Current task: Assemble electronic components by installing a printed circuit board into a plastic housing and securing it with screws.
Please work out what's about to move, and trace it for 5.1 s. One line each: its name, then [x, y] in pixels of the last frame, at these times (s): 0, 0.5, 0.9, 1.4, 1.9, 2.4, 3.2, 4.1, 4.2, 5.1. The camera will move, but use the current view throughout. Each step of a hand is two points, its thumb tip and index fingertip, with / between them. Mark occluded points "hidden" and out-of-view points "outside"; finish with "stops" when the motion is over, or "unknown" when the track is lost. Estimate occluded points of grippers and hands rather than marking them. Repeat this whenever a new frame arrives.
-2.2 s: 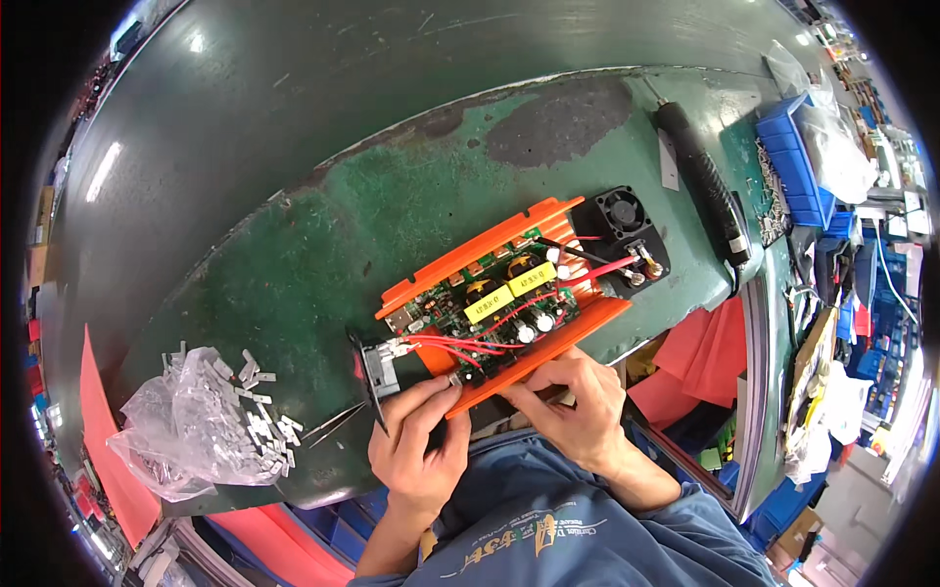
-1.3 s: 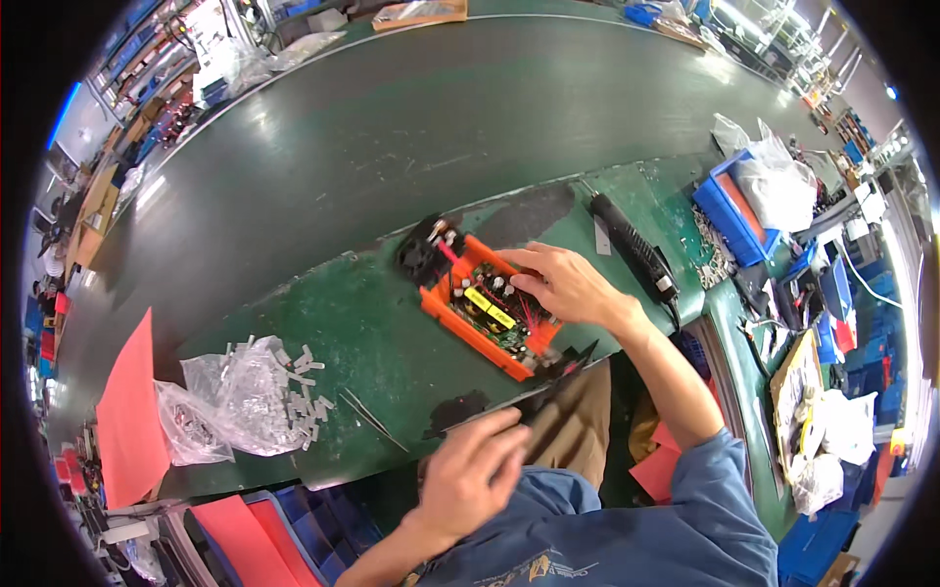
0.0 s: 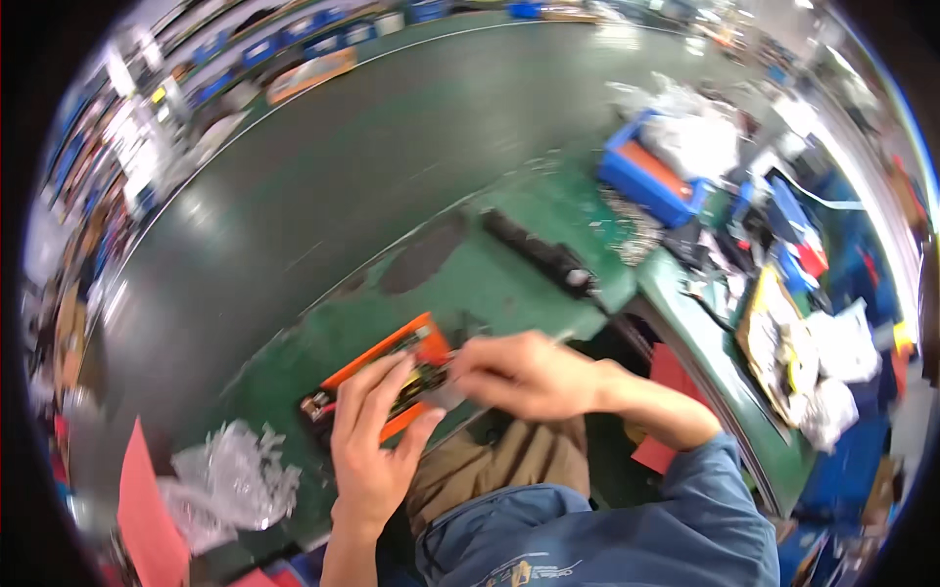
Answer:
black vented end panel: [485, 347] [472, 344] [472, 344] [472, 344] [473, 344] [471, 344] [463, 338] [452, 319] stops
gray insulating strip: [445, 392] [389, 399] hidden hidden hidden hidden hidden hidden hidden hidden
left hand: [426, 412]/[404, 375] [373, 407]/[370, 399] [376, 412]/[368, 410] [397, 419]/[393, 410] [398, 421]/[393, 403] [402, 427]/[399, 409] [402, 424]/[396, 406] [401, 425]/[393, 408] [402, 425]/[393, 409] [384, 440]/[379, 430]
right hand: [465, 383]/[456, 375] [617, 239]/[619, 234] [613, 229]/[622, 232] [575, 356]/[572, 355] [449, 442]/[449, 428] [441, 437]/[449, 429] [437, 437]/[451, 428] [590, 258]/[595, 257] [605, 233]/[608, 233] [599, 230]/[596, 226]

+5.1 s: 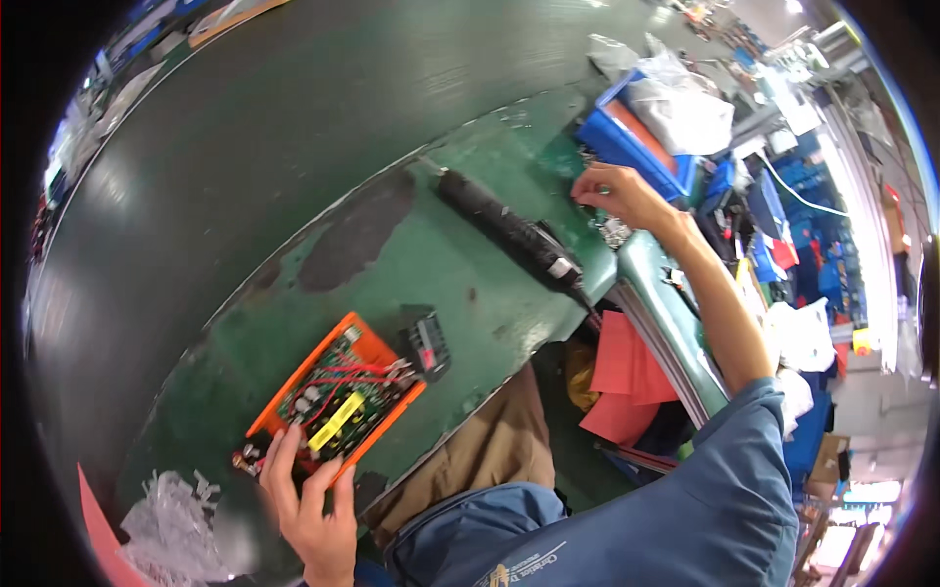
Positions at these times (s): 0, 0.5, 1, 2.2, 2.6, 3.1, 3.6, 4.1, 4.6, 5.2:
metal tweezers: hidden [283, 527] [283, 527] [283, 527] [283, 527] [283, 527] [283, 527] [283, 527] [308, 522] [280, 519]
black vented end panel: [426, 342] [410, 344] [424, 340] [425, 341] [428, 335] [426, 322] [426, 322] [426, 322] [404, 275] [382, 279]
left hand: [336, 478]/[329, 470] [360, 475]/[343, 471] [359, 474]/[344, 470] [359, 471]/[338, 468] [288, 516]/[275, 513] [278, 408]/[264, 390] [310, 353]/[292, 352] [245, 469]/[235, 446] [305, 540]/[298, 533] [261, 514]/[240, 508]
right hand: [579, 201]/[575, 195] [607, 288]/[604, 284] [396, 469]/[391, 464] [399, 459]/[350, 442] [380, 459]/[342, 445] [401, 429]/[367, 418] [387, 426]/[365, 412] [442, 404]/[435, 378] [396, 279]/[393, 252] [254, 496]/[234, 500]

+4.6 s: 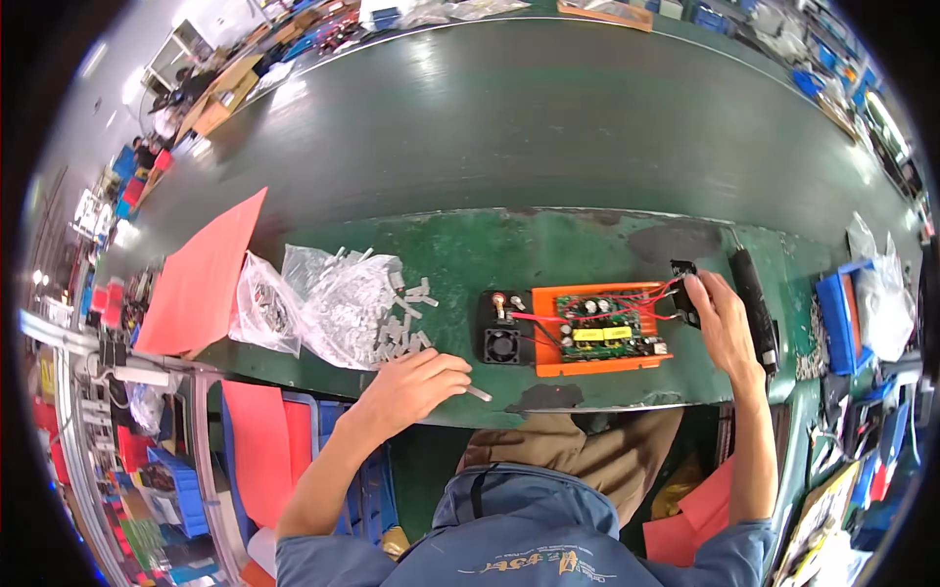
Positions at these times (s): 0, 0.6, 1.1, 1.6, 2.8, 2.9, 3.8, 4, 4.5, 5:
black electric screwdriver: [755, 308] [755, 308] [755, 308] [755, 308] [755, 308] [755, 308] [603, 472] stops
metal tweezers: [470, 389] [466, 364] [443, 370] [404, 372] [544, 361] [558, 362] [576, 363] stops
left hand: [456, 397]/[457, 388] [452, 349]/[447, 329] [422, 383]/[413, 373] [401, 366]/[423, 367] [549, 363]/[548, 351] [561, 364]/[563, 352] [581, 364]/[586, 349] [580, 364]/[584, 349] [584, 368]/[589, 353] [586, 369]/[593, 354]
right hand: [687, 289]/[689, 273] [479, 330]/[465, 317] [447, 302]/[459, 294] [485, 330]/[483, 319] [754, 354]/[770, 334] [754, 356]/[778, 336] [571, 517]/[599, 490] [573, 517]/[605, 484] [630, 497]/[588, 493] [636, 484]/[566, 495]

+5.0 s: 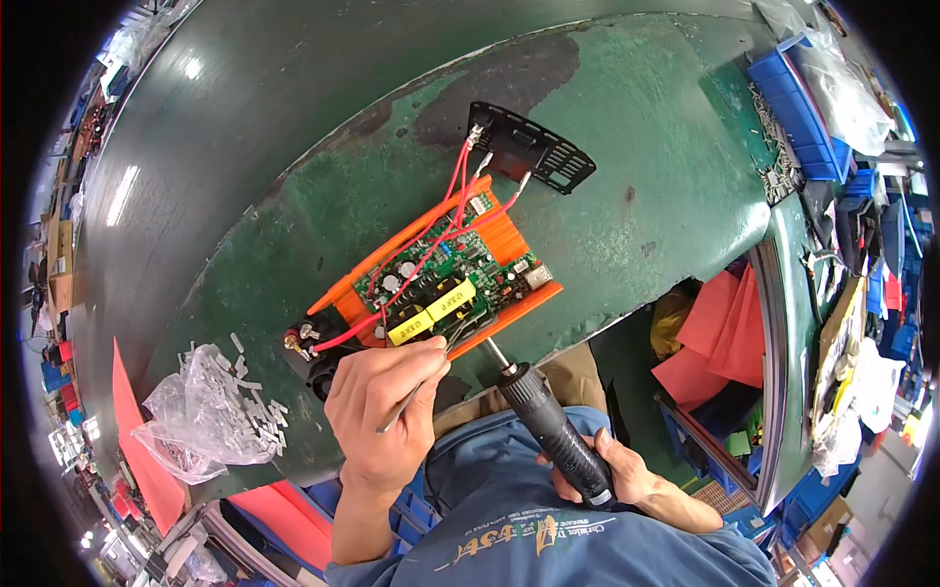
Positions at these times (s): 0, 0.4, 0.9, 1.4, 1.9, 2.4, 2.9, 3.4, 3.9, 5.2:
orange housing with circuit board: [433, 285] [433, 285] [447, 279] [433, 258] [425, 255] [424, 259] [445, 254] [445, 254] [445, 251] [427, 280]
black electric screwdriver: [555, 433] [590, 406] [593, 370] [582, 360] [604, 338] [579, 353] [533, 411] [536, 414] [558, 427] [682, 191]
metal tweezers: [429, 367] [446, 382] [466, 400] [418, 381] [412, 379] [411, 378] [432, 380] [429, 385] [431, 378] [411, 446]
black vented end panel: [530, 147] [530, 147] [521, 156] [508, 151] [500, 158] [500, 160] [520, 155] [521, 155] [525, 153] [538, 152]
left hand: [442, 364]/[430, 356] [346, 389]/[367, 366] [458, 353]/[450, 326] [430, 317]/[428, 290] [422, 321]/[420, 295] [417, 324]/[417, 297] [439, 320]/[440, 292] [436, 323]/[438, 293] [437, 321]/[441, 296] [419, 425]/[411, 424]
right hand: [601, 426]/[530, 459] [586, 465]/[578, 427] [575, 446]/[577, 408] [574, 440]/[570, 400] [608, 413]/[594, 358] [586, 425]/[575, 372] [569, 438]/[538, 415] [569, 431]/[534, 422] [584, 405]/[512, 453] [451, 438]/[427, 405]

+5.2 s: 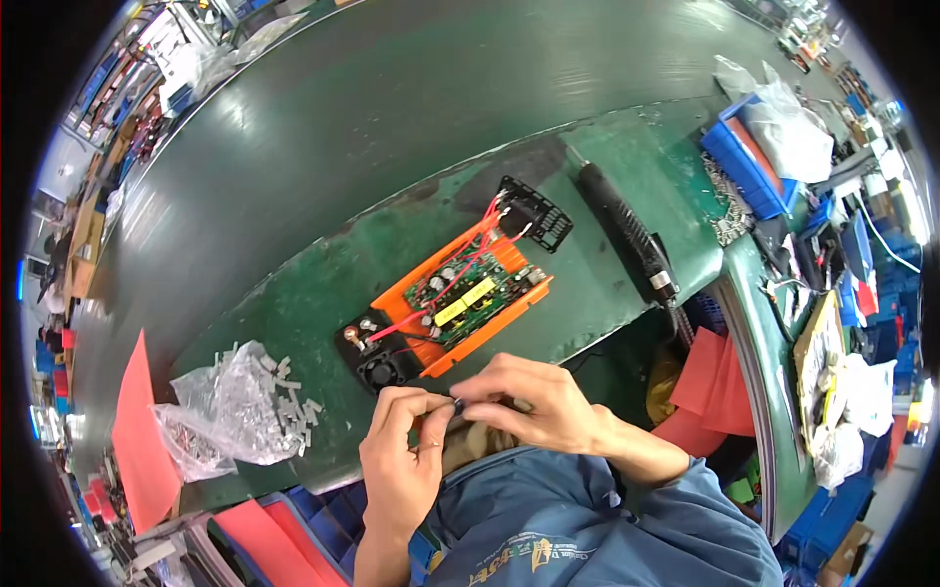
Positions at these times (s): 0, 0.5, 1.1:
metal tweezers: [435, 429] [416, 392] [436, 364]
small metal clamp bar: [457, 404] [518, 371] [509, 366]
left hand: [443, 411]/[438, 408] [375, 360]/[430, 380] [448, 369]/[444, 354]
right hand: [469, 419]/[453, 386] [528, 370]/[518, 358] [521, 368]/[509, 347]

